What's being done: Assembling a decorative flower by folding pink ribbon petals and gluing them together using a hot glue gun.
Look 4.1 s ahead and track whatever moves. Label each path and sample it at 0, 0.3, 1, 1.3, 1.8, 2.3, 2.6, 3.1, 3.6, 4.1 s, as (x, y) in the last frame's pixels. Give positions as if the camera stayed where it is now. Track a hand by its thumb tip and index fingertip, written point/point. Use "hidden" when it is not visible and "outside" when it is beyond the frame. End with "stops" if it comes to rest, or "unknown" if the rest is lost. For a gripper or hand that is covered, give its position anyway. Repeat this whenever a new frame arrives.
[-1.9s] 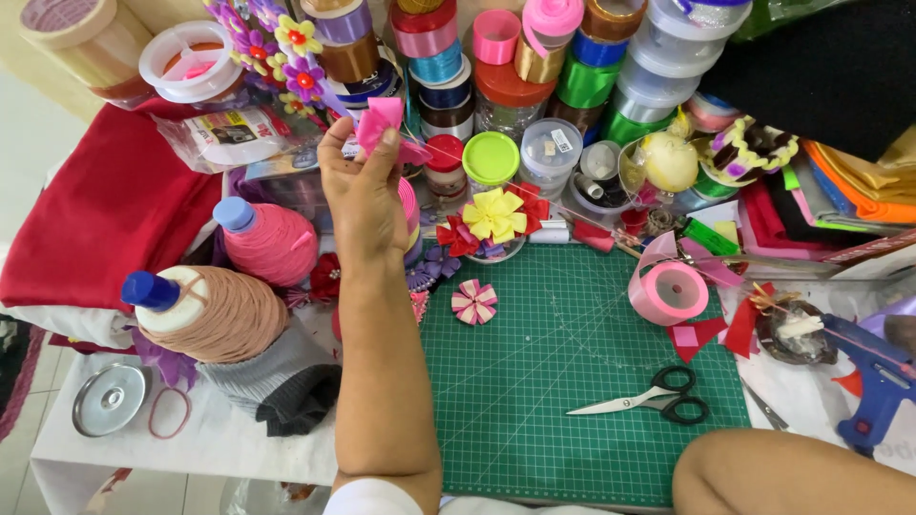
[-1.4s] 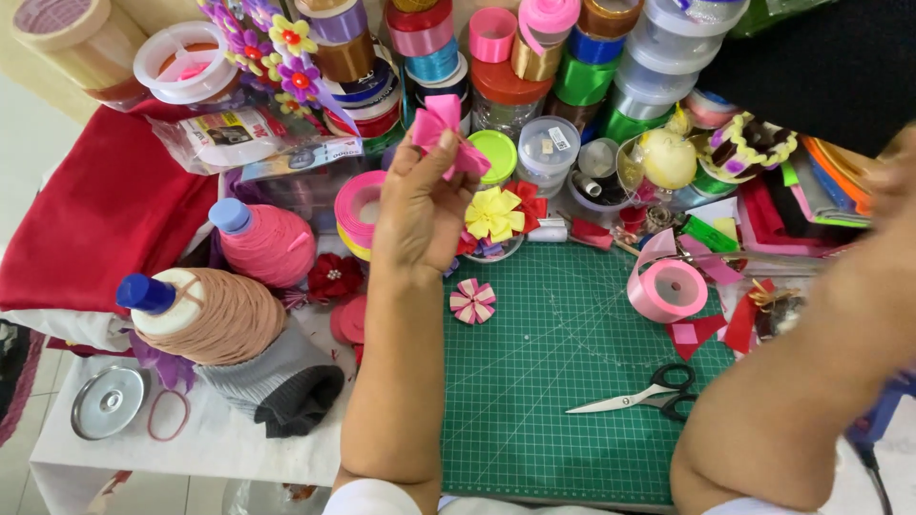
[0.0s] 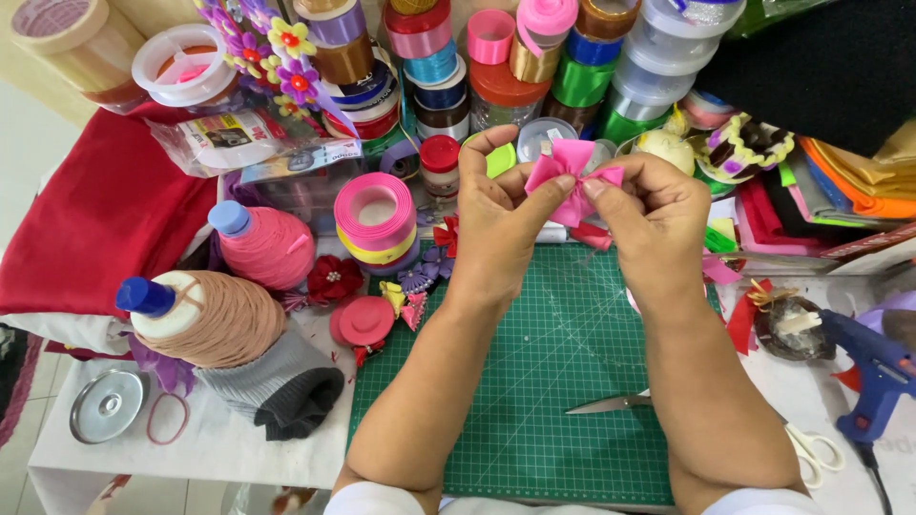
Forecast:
pink ribbon flower: (574, 180) (575, 183) (573, 186) (573, 190) (573, 185) (564, 177) (569, 177) (585, 186) (583, 200) (578, 211)
needle with pink thread: hidden (580, 266) (587, 257) (585, 260) (589, 234) (594, 204) (596, 254) hidden hidden hidden
left hand: (568, 180)/(515, 134) (578, 185)/(522, 128) (578, 192)/(522, 110) (570, 198)/(514, 112) (569, 190)/(511, 112) (561, 179)/(509, 110) (567, 181)/(513, 105) (577, 190)/(530, 101) (581, 205)/(539, 111) (563, 223)/(543, 115)
right hand: (589, 179)/(588, 182) (588, 182)/(588, 184) (580, 180)/(584, 177) (580, 185)/(586, 180) (610, 176)/(602, 171) (609, 194)/(595, 170) (618, 178)/(620, 178) (607, 191)/(611, 169) (610, 199)/(604, 191) (603, 207)/(599, 205)

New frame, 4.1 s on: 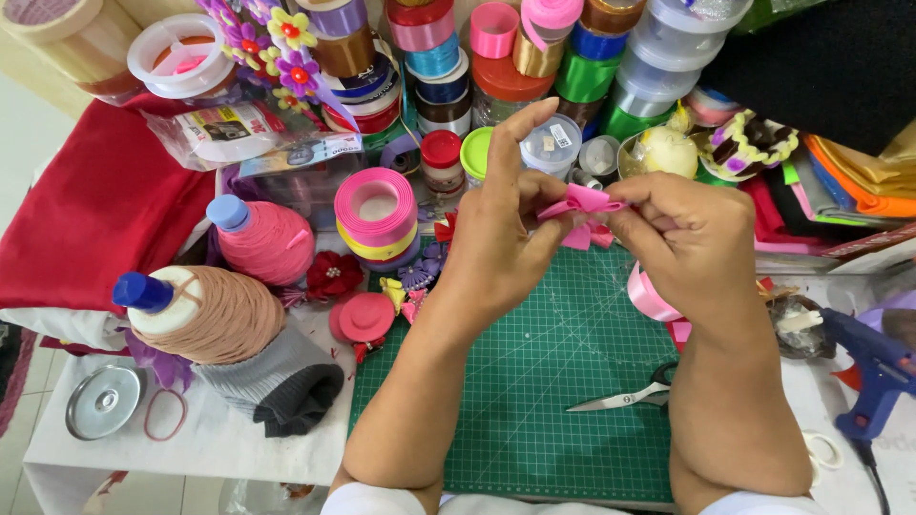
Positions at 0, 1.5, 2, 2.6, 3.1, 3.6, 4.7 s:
pink ribbon flower: (582, 209) (569, 182) (568, 180) (566, 179) (568, 179) (568, 180) (569, 195)
left hand: (568, 221)/(549, 111) (571, 185)/(517, 103) (568, 185)/(516, 104) (565, 185)/(515, 106) (574, 185)/(520, 112) (565, 178)/(519, 106) (564, 191)/(535, 107)
right hand: (607, 204)/(604, 202) (596, 195)/(591, 183) (595, 196)/(588, 177) (594, 193)/(584, 176) (588, 187)/(587, 180) (592, 184)/(588, 181) (595, 194)/(589, 184)

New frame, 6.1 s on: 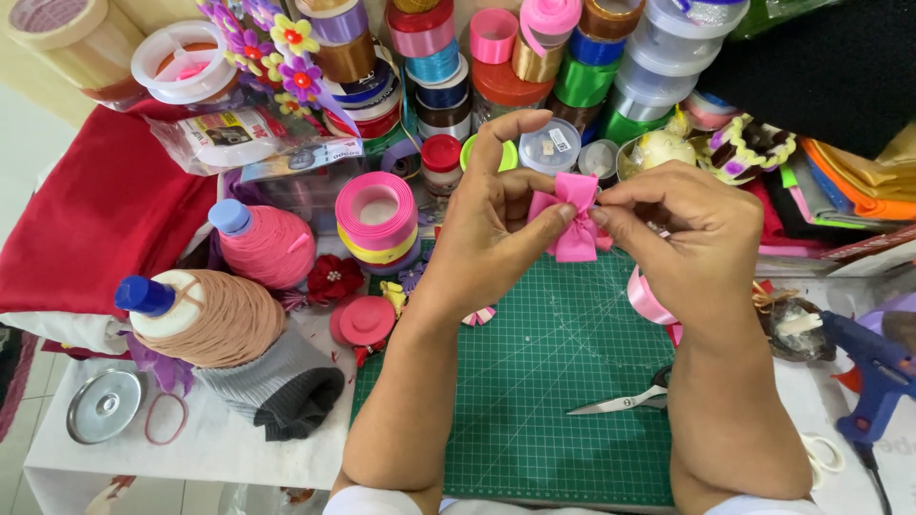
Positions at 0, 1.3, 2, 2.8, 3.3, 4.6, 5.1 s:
pink ribbon flower: (575, 216) (565, 209) (567, 212) (576, 220) (580, 198) (566, 186) (476, 144)
needle with pink thread: (591, 212) (589, 214) (591, 218) (593, 219) (591, 202) (731, 297) (700, 281)
left hand: (570, 209)/(548, 124) (561, 199)/(539, 119) (564, 203)/(545, 123) (573, 211)/(555, 126) (585, 199)/(549, 118) (555, 190)/(549, 116) (470, 147)/(446, 94)
right hand: (592, 202)/(599, 200) (616, 211)/(591, 200) (616, 217)/(591, 205) (604, 210)/(594, 211) (607, 196)/(601, 191) (733, 240)/(752, 210) (636, 228)/(653, 211)

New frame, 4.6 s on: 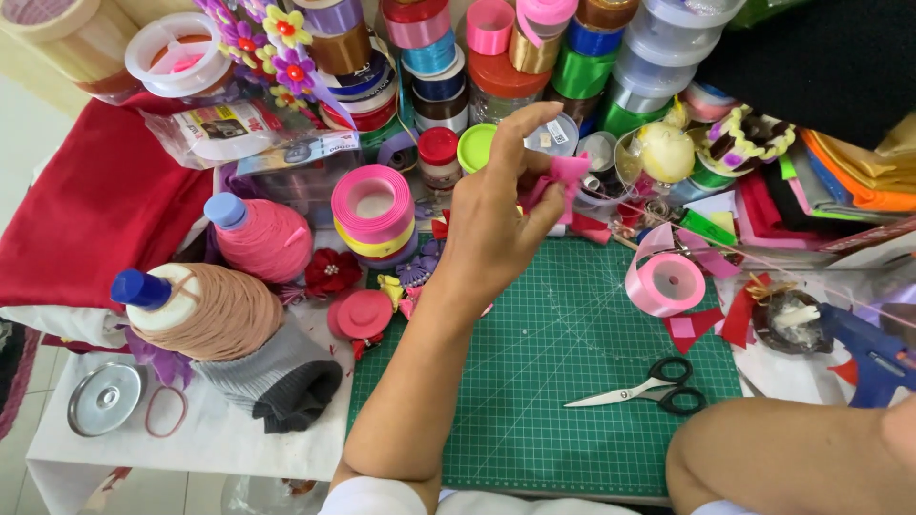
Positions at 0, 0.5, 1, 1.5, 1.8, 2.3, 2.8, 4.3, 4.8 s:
pink ribbon flower: (564, 182) (473, 139) (516, 147) (577, 171) (569, 170) (560, 175) (561, 194) (583, 182) (592, 183)
needle with pink thread: (730, 293) (700, 277) (600, 294) (577, 195) (573, 196) (557, 164) hidden (582, 271) (581, 267)
left hand: (554, 186)/(547, 110) (467, 142)/(442, 88) (504, 146)/(497, 116) (571, 177)/(568, 164) (572, 171)/(564, 144) (561, 174)/(560, 163) (538, 180)/(554, 138) (580, 199)/(580, 163) (585, 198)/(596, 182)
right hand: (732, 236)/(752, 205) (635, 223)/(653, 206) (593, 225)/(616, 207) (579, 187)/(584, 191) (580, 191)/(568, 204) (550, 210)/(540, 226) (587, 187)/(578, 200) (610, 180)/(606, 190) (620, 183)/(619, 196)

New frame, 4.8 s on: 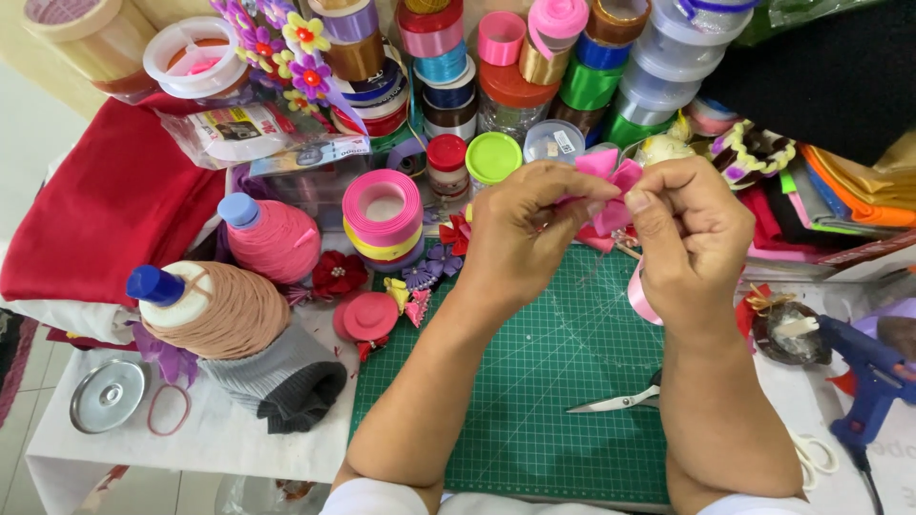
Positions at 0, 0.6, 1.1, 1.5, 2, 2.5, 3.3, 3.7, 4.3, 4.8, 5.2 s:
pink ribbon flower: (605, 187) (601, 187) (606, 191) (606, 186) (607, 187) (590, 169) (579, 167) (582, 168) (578, 171) stops
needle with pink thread: (593, 269) (589, 277) (613, 275) (620, 269) (624, 260) (594, 196) (585, 195) stops
left hand: (598, 202)/(610, 186) (595, 200)/(602, 183) (592, 203)/(574, 111) (592, 196)/(545, 104) (589, 200)/(539, 110) (575, 186)/(519, 110) (567, 182)/(507, 109) (571, 183)/(514, 111) (566, 187)/(520, 119) (564, 187)/(525, 121) (563, 196)/(528, 122)
right hand: (633, 188)/(631, 200) (631, 199)/(632, 208) (642, 201)/(645, 212) (650, 196)/(654, 205) (650, 196)/(655, 200) (633, 199)/(603, 184) (597, 189)/(591, 182) (597, 189)/(592, 184) (593, 188)/(592, 185) (588, 189)/(590, 187) (594, 193)/(589, 190)

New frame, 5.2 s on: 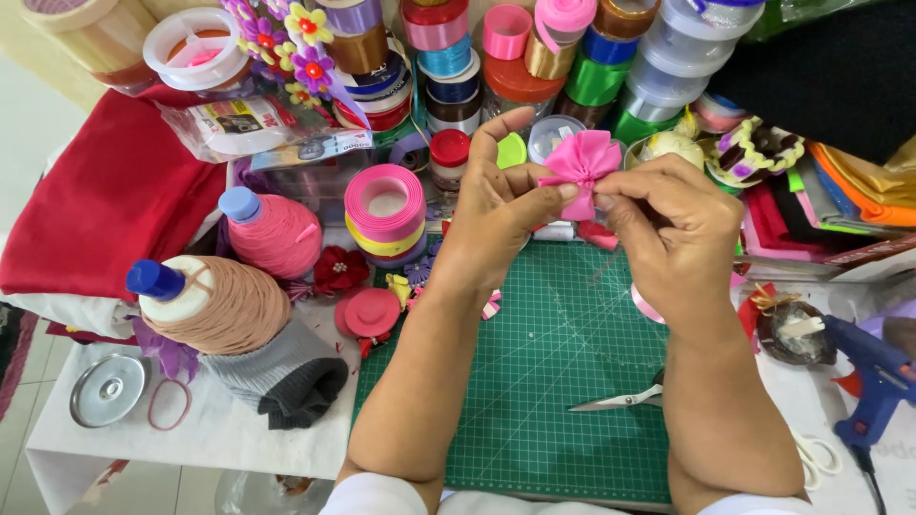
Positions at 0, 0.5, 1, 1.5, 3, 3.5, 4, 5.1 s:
pink ribbon flower: (581, 173) (580, 173) (581, 176) (581, 170) (541, 138) (475, 120) (538, 138) (585, 164)
left hand: (570, 192)/(534, 116) (571, 193)/(536, 116) (573, 196)/(539, 116) (576, 192)/(536, 119) (518, 161)/(482, 89) (451, 147)/(421, 81) (527, 158)/(470, 95) (578, 183)/(531, 112)

